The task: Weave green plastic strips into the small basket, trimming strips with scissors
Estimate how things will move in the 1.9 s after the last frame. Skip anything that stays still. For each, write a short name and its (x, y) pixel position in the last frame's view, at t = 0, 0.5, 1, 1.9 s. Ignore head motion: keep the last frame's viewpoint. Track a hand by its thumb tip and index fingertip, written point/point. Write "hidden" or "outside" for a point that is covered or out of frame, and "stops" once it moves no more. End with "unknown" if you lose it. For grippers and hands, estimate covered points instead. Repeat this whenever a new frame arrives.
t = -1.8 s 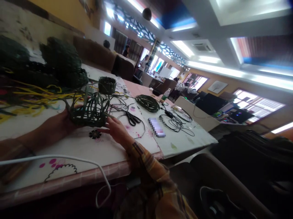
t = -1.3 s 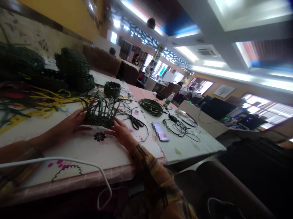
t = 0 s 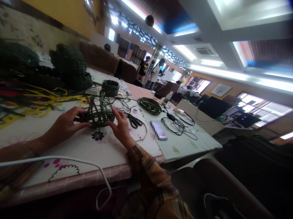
left hand: (91, 123)/(87, 113) (93, 125)/(89, 108) (93, 123)/(93, 113) (90, 119)/(85, 104)
right hand: (106, 121)/(111, 108) (108, 121)/(111, 113) (107, 122)/(110, 114) (101, 117)/(102, 109)

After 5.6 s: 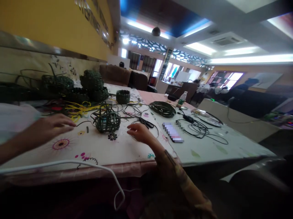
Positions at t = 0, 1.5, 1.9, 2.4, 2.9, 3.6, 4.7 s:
partly woven green basket: (107, 119) (117, 115) (114, 114) (113, 116) (111, 116) (111, 116) (109, 118)
left hand: (73, 128)/(74, 124) (110, 122)/(113, 116) (108, 121)/(111, 116) (105, 117)/(106, 113) (103, 116)/(105, 114) (106, 118)/(109, 117) (101, 113)/(103, 113)
right hand: (127, 132)/(126, 129) (126, 112)/(129, 118) (120, 118)/(125, 114) (114, 126)/(118, 119) stops

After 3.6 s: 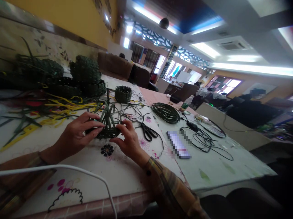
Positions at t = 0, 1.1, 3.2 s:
partly woven green basket: (107, 125) (104, 128) (96, 123)
black scissors: (147, 131) (147, 131) (144, 122)
left hand: (99, 128)/(104, 127) (93, 121)/(96, 119) (78, 125)/(79, 124)
right hand: (108, 139)/(114, 128) (110, 138)/(114, 128) (145, 118)/(143, 119)

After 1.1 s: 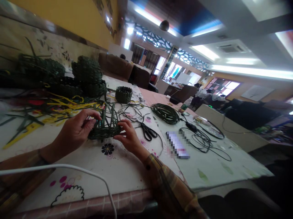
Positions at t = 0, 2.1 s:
partly woven green basket: (105, 127) (97, 122)
black scissors: (147, 131) (145, 122)
left hand: (95, 120)/(98, 118) (80, 123)/(81, 123)
right hand: (111, 137)/(115, 127) (145, 118)/(143, 119)

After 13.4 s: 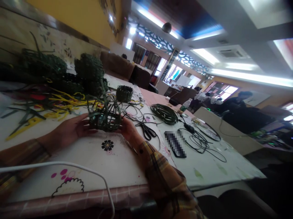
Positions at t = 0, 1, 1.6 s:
left hand: (89, 114)/(97, 114) (97, 119)/(99, 116) (94, 122)/(97, 116)
right hand: (120, 116)/(115, 115) (112, 122)/(112, 116) (112, 124)/(111, 116)

